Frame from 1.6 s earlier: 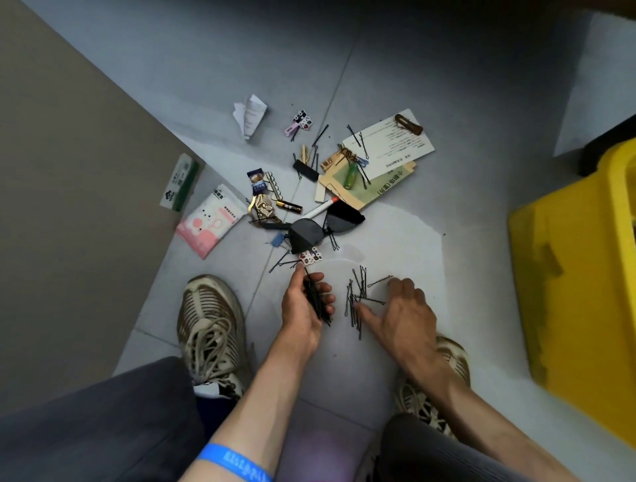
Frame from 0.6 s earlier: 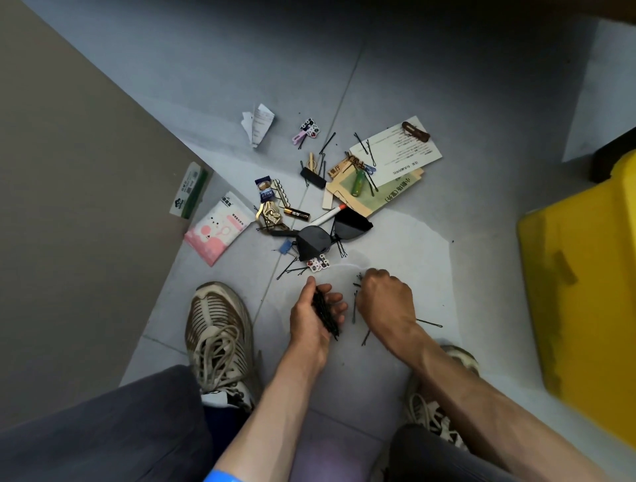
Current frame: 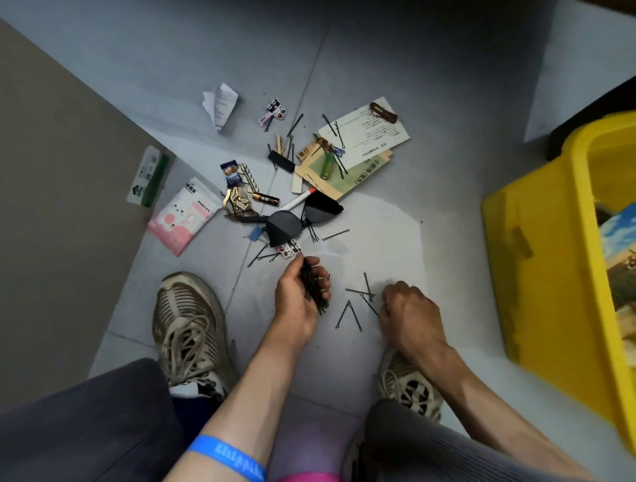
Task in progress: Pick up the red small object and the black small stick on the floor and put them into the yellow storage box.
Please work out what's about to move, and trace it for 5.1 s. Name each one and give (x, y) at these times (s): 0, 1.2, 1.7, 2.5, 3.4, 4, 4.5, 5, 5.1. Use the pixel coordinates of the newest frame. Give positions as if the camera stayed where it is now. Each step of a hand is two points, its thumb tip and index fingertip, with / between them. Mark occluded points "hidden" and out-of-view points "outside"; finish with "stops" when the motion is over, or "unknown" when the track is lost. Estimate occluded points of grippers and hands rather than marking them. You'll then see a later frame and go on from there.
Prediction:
bundle of black bobby pins: (313, 285) (292, 299) (292, 303) (296, 304) (312, 304) (300, 297) (302, 304) (339, 268) (418, 241)
left hand: (305, 256)/(320, 264) (286, 267)/(301, 277) (285, 271)/(301, 279) (287, 274)/(305, 282) (305, 271)/(323, 279) (293, 268)/(310, 275) (296, 274)/(313, 282) (333, 235)/(356, 240) (402, 204)/(431, 214)
right hand: (383, 307)/(387, 306) (330, 291)/(341, 283) (338, 290)/(344, 287) (331, 329)/(345, 320) (323, 293)/(324, 297) (347, 300)/(356, 300) (360, 327)/(363, 326) (402, 265)/(403, 273) (474, 250)/(479, 257)

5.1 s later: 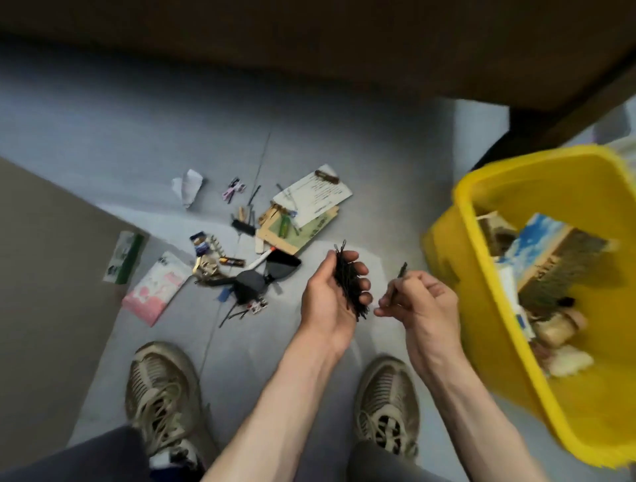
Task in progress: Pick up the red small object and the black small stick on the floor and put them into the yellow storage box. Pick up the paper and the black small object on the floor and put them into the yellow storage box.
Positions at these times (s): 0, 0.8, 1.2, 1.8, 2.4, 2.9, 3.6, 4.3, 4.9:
black sunglasses: (266, 276) (266, 276) (267, 273) (289, 302) stops
crumpled white paper: (188, 187) (188, 187) (188, 187) (188, 187) (204, 209) (248, 225) (217, 245) (241, 242) (250, 259)
white printed card: (314, 195) (314, 195) (314, 195) (314, 195) (303, 206) (273, 206) (293, 208) (293, 208) (284, 256)
tan and green paper packets: (297, 229) (297, 229) (297, 229) (297, 229) (297, 229) (297, 229) (297, 229) (297, 229) (297, 214)
left hand: (333, 255)/(355, 260) (350, 253)/(361, 246) (263, 287)/(263, 264) (221, 210)/(219, 196) (196, 209)/(200, 206) (240, 214)/(241, 204) (208, 216)/(201, 231) (224, 209)/(243, 217) (256, 243)/(255, 240)
right hand: (393, 285)/(393, 290) (372, 279)/(362, 266) (286, 284)/(261, 254) (267, 260)/(276, 260) (319, 190)/(314, 178) (267, 198)/(268, 190) (230, 229)/(234, 196) (248, 222)/(240, 213) (300, 226)/(322, 215)

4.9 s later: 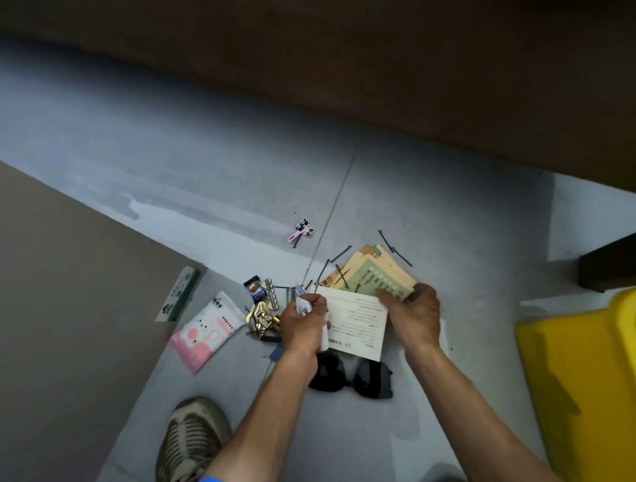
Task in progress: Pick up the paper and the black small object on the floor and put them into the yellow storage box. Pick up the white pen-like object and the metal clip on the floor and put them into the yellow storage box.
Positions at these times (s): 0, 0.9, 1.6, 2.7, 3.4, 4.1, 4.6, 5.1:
black sunglasses: (350, 379) (350, 379) (350, 379) (350, 379) (395, 345) (391, 307) stops
crumpled white paper: (313, 318) (347, 338) outside hidden hidden hidden hidden hidden
white printed card: (352, 323) (413, 355) outside hidden hidden hidden hidden hidden
tan and green paper packets: (376, 277) (458, 302) hidden hidden hidden hidden hidden hidden
white pen with orange band: (323, 323) (323, 323) (323, 323) (323, 323) (323, 323) (327, 313) (307, 312) (292, 305)
blue battery: (343, 334) (343, 334) (343, 334) (343, 334) (343, 334) (355, 340) (317, 341) hidden
left hand: (323, 301)/(323, 298) (362, 315)/(359, 304) outside (304, 359)/(306, 343) (269, 372)/(278, 351) (320, 337)/(315, 324) (314, 322)/(329, 321) (300, 336)/(310, 323)
right hand: (377, 292)/(403, 281) (446, 321)/(443, 332) outside (383, 386)/(377, 360) (386, 364)/(409, 355) (349, 338)/(348, 327) (315, 323)/(313, 319) (312, 310)/(310, 300)

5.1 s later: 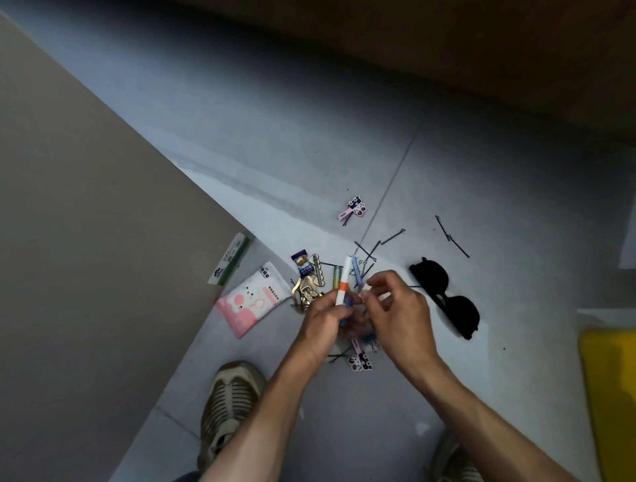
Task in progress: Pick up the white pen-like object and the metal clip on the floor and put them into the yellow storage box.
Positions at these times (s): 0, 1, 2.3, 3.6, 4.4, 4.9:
white pen with orange band: (343, 283) (310, 295) (285, 245) (301, 271) (285, 296) (317, 308)
green battery: (337, 277) (326, 307) hidden hidden hidden hidden
gold metal hair clips: (307, 292) (307, 292) (307, 292) (322, 288) (383, 319) (389, 309)
small dark blue packet: (302, 262) (302, 262) hidden hidden (303, 343) hidden
left hand: (350, 315)/(362, 303) (326, 302)/(334, 294) (303, 259)/(297, 262) (309, 284)/(303, 292) (313, 317)/(314, 310) (320, 328)/(313, 321)
right hand: (366, 291)/(366, 281) (370, 302)/(365, 293) (360, 282)/(352, 279) (313, 268)/(324, 266) (358, 295)/(359, 292) (338, 299)/(347, 300)

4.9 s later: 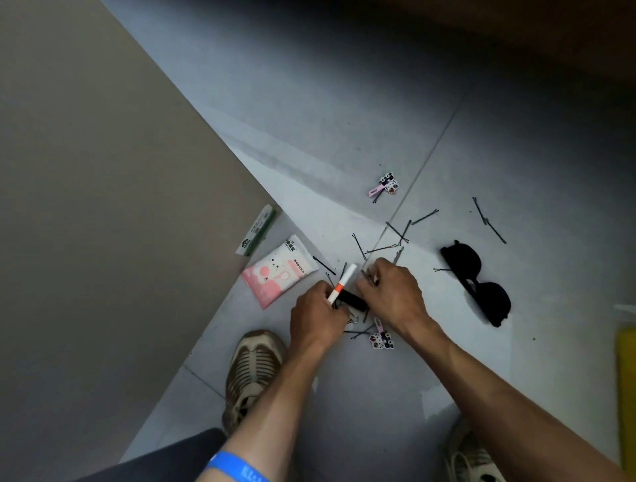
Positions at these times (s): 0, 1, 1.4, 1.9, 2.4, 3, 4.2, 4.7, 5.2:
white pen with orange band: (341, 284) (355, 191) (379, 178) (335, 276) (359, 307) (396, 329) outside hidden hidden
gold metal hair clips: (418, 290) (435, 268) (466, 255) (405, 330) (410, 321) (431, 334) hidden hidden hidden
pink cartoon hair clip: (381, 336) (381, 336) (381, 336) (381, 336) (382, 333) (398, 340) hidden hidden hidden
small black tube: (353, 300) (422, 250) (456, 283) hidden hidden hidden hidden hidden hidden
left hand: (343, 304)/(337, 297) (364, 207)/(361, 203) (375, 194)/(369, 202) (354, 296)/(353, 296) (371, 321)/(369, 325) (389, 345)/(387, 324) outside outside (366, 309)/(371, 298)
right hand: (364, 277)/(372, 279) (425, 242)/(409, 235) (445, 256)/(435, 267) (400, 333)/(396, 312) (405, 327)/(395, 321) (422, 334)/(410, 334) outside outside (436, 326)/(430, 322)

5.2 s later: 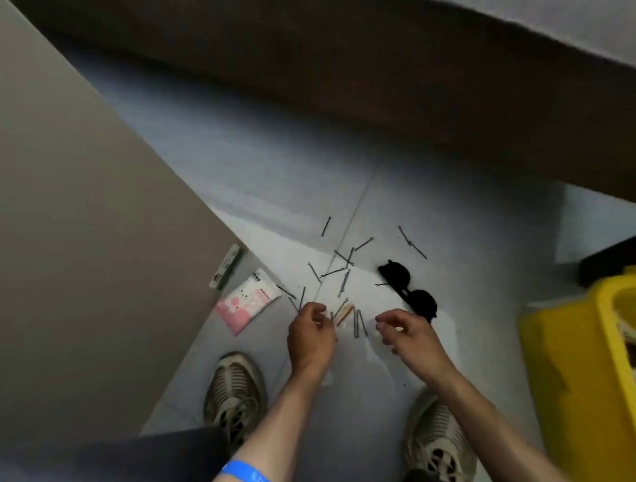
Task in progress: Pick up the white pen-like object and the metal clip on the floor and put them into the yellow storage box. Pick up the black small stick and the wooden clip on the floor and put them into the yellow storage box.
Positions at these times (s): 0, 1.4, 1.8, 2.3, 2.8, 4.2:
black sunglasses: (407, 291) (401, 289) (392, 287) stops
blue binder clip: (306, 324) (306, 324) (306, 324) (306, 324) hidden (335, 318)
wooden clothespin: (344, 314) (344, 314) (344, 314) (344, 314) (344, 314) (350, 331)
small bunch of black bobby pins: (342, 268) (342, 268) (342, 268) (340, 273) (355, 286) (343, 307)
left hand: (321, 320)/(324, 310) (328, 314)/(327, 298) (308, 297)/(303, 277) (322, 277)/(325, 266) (337, 297)/(347, 264) (326, 325)/(321, 309)
right hand: (374, 324)/(370, 322) (402, 254)/(409, 245) (376, 254)/(375, 241) (356, 258)/(352, 249) (385, 256)/(393, 254) (373, 308)/(376, 305)

